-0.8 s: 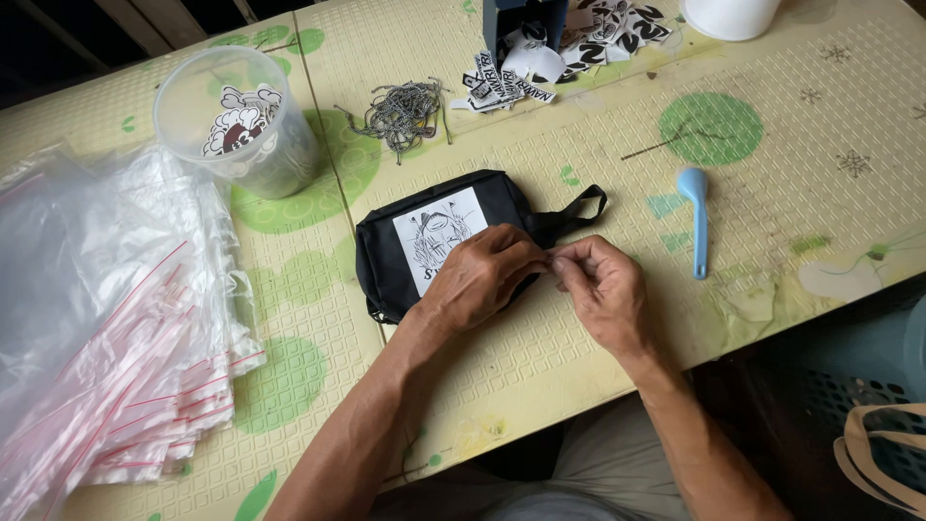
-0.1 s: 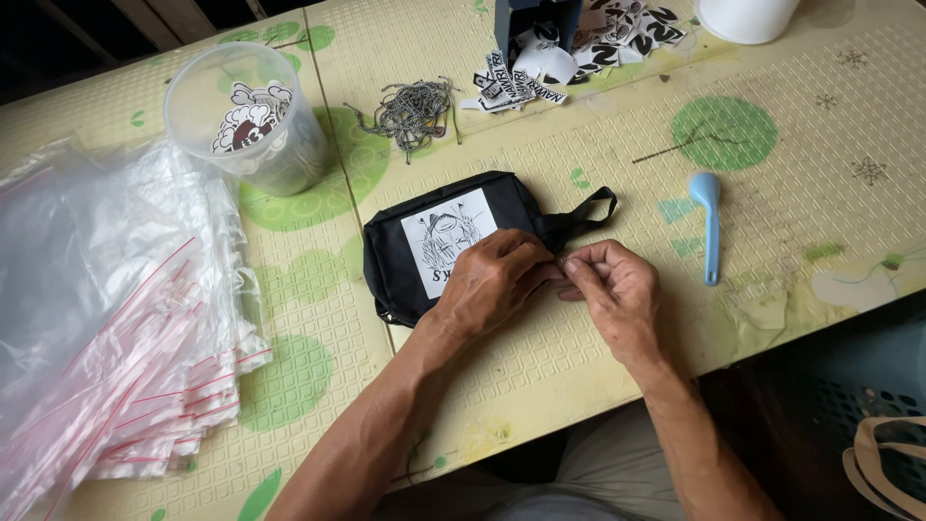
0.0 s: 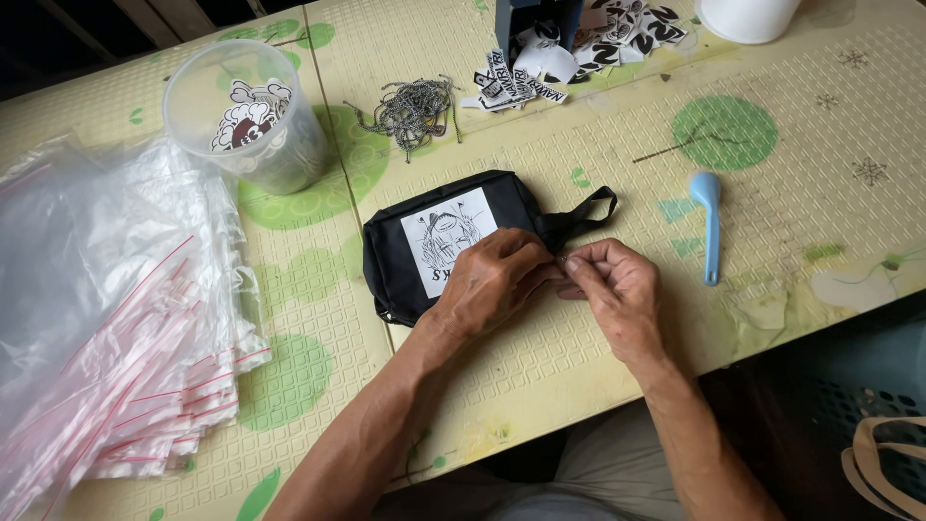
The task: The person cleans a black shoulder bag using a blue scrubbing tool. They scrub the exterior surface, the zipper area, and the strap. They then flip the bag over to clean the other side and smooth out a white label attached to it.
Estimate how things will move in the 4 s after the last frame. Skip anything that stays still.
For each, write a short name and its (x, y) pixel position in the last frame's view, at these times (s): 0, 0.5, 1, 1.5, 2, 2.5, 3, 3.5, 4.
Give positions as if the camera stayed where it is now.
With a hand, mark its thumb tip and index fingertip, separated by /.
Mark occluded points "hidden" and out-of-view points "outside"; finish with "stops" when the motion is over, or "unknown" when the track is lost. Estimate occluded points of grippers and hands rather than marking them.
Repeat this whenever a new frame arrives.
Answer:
left hand: (548, 268)/(548, 262) (544, 272)/(554, 263) (542, 272)/(550, 262) (546, 273)/(552, 262) (540, 268)/(543, 263) (536, 260)/(532, 255) (533, 257)/(531, 255) (532, 257)/(530, 255) (524, 249)/(523, 256)
right hand: (574, 262)/(570, 261) (567, 266)/(567, 262) (561, 269)/(560, 267) (560, 268)/(558, 265) (554, 270)/(554, 266) (558, 266)/(549, 261) (539, 269)/(543, 262) (532, 270)/(542, 254) (535, 265)/(535, 263)

